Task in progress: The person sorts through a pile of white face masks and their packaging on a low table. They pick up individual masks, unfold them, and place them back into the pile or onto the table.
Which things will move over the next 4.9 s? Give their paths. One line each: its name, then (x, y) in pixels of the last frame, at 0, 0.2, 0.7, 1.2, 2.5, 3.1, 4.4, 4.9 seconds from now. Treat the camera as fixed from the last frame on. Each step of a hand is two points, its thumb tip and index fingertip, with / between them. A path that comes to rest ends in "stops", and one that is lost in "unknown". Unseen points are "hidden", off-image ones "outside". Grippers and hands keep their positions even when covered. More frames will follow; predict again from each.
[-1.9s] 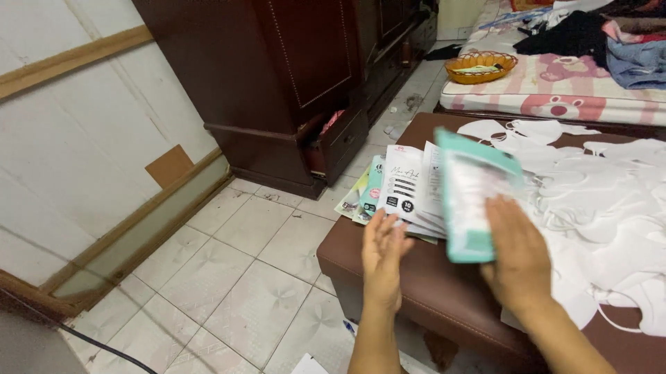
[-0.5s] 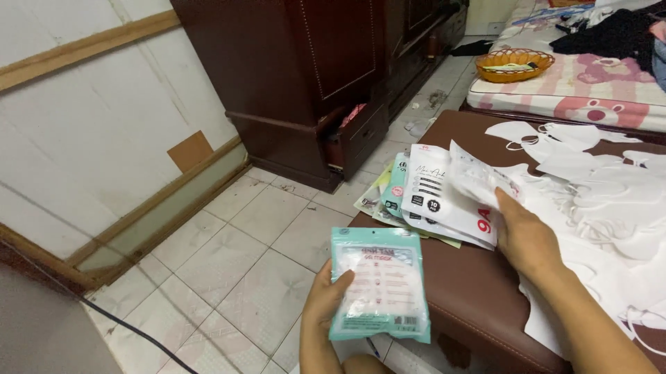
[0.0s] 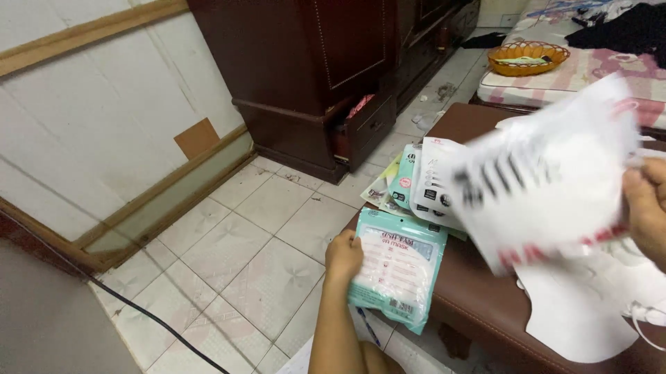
teal mask packet: (395, 268) (397, 264) (400, 263) (397, 267) (408, 237) stops
white 9A mask packet: (546, 182) (523, 294) (498, 295) (514, 288) (499, 277) (499, 242) (514, 215) (514, 215)
white 9A mask packet: (437, 179) (437, 179) (437, 179) (480, 172) (502, 169) (502, 169) (499, 163) (492, 167)
left hand: (353, 240)/(358, 248) (355, 235)/(360, 243) (357, 233)/(362, 237) (361, 233)/(360, 229) (415, 215)/(402, 199) (429, 227)/(413, 208) (393, 220)/(374, 211) (418, 199)/(410, 195)
right hand: (624, 179)/(611, 175) (559, 242)/(547, 240) (494, 240)/(495, 227) (413, 215)/(398, 185) (488, 355)/(476, 302) (496, 303)/(461, 270) (510, 208)/(502, 172) (515, 206)/(508, 175)

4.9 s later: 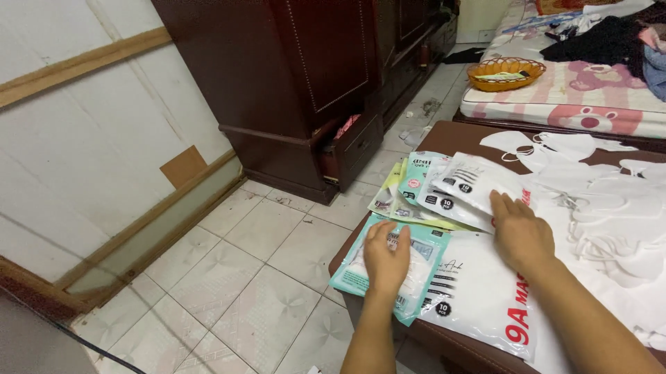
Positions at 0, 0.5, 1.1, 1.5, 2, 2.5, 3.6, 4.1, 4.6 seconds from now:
white 9A mask packet: (479, 189) (454, 260) (389, 255) (390, 262) (392, 261) (392, 259) (404, 260) stops
white 9A mask packet: (450, 203) (450, 203) (465, 189) (467, 194) (491, 269) (491, 279) (512, 290) stops
stack of white face masks: hidden hidden hidden hidden hidden hidden (577, 345) (577, 345) outside
left hand: (405, 228)/(397, 223) (419, 248)/(404, 218) (352, 245)/(349, 222) (349, 242)/(349, 222) (346, 242)/(349, 220) (349, 235)/(351, 214) (622, 263)/(628, 255) outside outside
right hand: (505, 227)/(496, 195) (489, 314)/(461, 282) (453, 231)/(443, 204) (483, 227)/(464, 195) (506, 311)/(475, 283) (485, 331)/(457, 304) (619, 351)/(633, 311) (628, 363)/(635, 321) outside

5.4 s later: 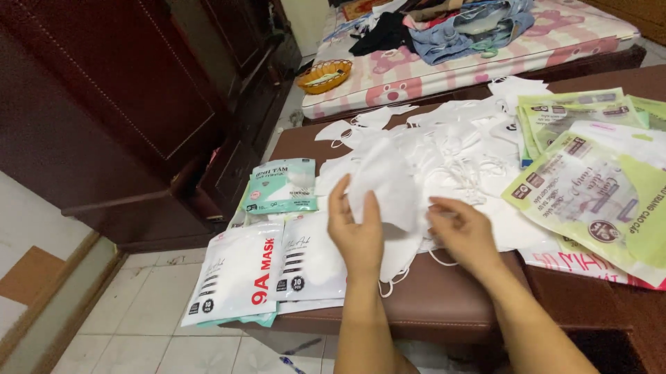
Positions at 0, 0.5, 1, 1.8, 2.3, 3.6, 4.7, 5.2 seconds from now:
stack of white face masks: (383, 189) (365, 199) (369, 201) (422, 240) (352, 225) (416, 246) (388, 212) (384, 214)
white face mask: hidden hidden (448, 211) (442, 237) hidden hidden hidden hidden
left hand: (370, 199)/(346, 178) (342, 202)/(340, 198) (347, 201)/(349, 194) (433, 238)/(391, 188) (345, 213)/(324, 199) (385, 207)/(404, 206) (362, 215)/(320, 191) (360, 222)/(370, 201)
right hand: (426, 218)/(431, 199) (392, 255)/(405, 240) (487, 202)/(490, 199) (441, 210)/(442, 207) (411, 235)/(418, 217) (446, 217)/(452, 216) (430, 243)/(424, 225) (517, 195)/(518, 191)

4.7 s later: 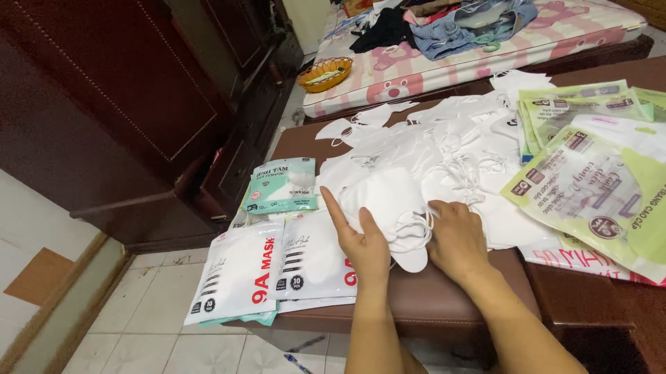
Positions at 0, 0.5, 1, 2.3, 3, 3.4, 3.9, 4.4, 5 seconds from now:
stack of white face masks: (387, 208) (384, 210) (378, 207) (420, 223) (377, 205) stops
white face mask: hidden hidden hidden hidden hidden (432, 207) (439, 222) (426, 258) (427, 256)
left hand: (360, 211)/(317, 188) (358, 218)/(368, 198) (349, 202)/(344, 197) (406, 206)/(410, 208) (356, 204)/(354, 198) stops
right hand: (431, 239)/(425, 220) (518, 188)/(520, 184) (434, 210)/(427, 202) (449, 204)/(449, 202) (436, 219)/(431, 212) (438, 219)/(444, 195) (451, 252)/(447, 202) (428, 276)/(427, 234) (426, 279)/(422, 264)

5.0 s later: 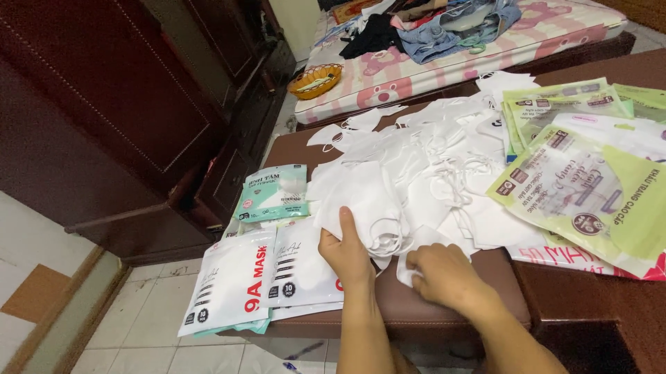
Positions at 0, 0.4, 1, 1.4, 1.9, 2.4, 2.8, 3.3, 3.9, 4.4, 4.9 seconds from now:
stack of white face masks: (362, 208) (359, 207) (391, 223) (398, 226) (409, 230) (375, 215) (357, 209) (355, 209) (408, 223) (367, 215) (368, 211)
white face mask: (416, 258) (440, 222) (444, 234) (453, 237) hidden hidden hidden hidden hidden hidden hidden
left hand: (343, 210)/(340, 204) (344, 209)/(339, 204) (361, 210)/(372, 213) (371, 212)/(381, 216) (372, 203)/(389, 208) (348, 214)/(342, 211) (329, 209)/(324, 205) (328, 208)/(324, 202) (378, 208)/(381, 206) (350, 211)/(309, 201) (348, 218)/(348, 206)
right hand: (416, 280)/(412, 265) (461, 205)/(465, 190) (438, 217)/(431, 217) (467, 218)/(440, 203) (433, 217)/(425, 220) (454, 226)/(454, 210) (452, 239)/(449, 213) (430, 225)/(422, 212) (438, 211)/(435, 207) (424, 231)/(423, 208) (435, 205)/(435, 197)

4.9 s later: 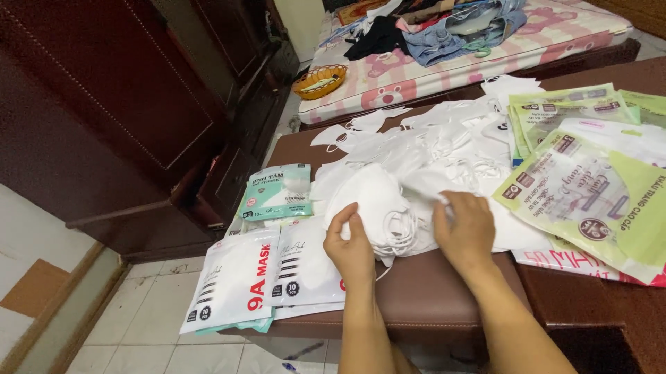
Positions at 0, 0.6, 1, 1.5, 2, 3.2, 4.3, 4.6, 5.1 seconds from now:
stack of white face masks: (375, 211) (404, 230) (401, 228) (369, 204) (419, 225) (418, 263) (418, 271) stops
white face mask: (432, 185) (467, 197) (468, 237) (495, 205) (425, 212) (410, 226) (381, 204) (381, 202) (388, 207)
left hand: (355, 217)/(355, 205) (389, 224)/(393, 212) (382, 224)/(387, 213) (355, 218)/(352, 205) (398, 209)/(392, 203) (398, 227)/(391, 224) (369, 208)/(364, 199) (373, 211)/(342, 196) (369, 220)/(375, 203)
right hand: (441, 206)/(442, 198) (500, 193)/(505, 188) (476, 229)/(519, 181) (507, 196)/(503, 194) (466, 204)/(465, 204) (467, 222)/(475, 216) (434, 226)/(432, 216) (464, 209)/(464, 204) (446, 233)/(450, 220)

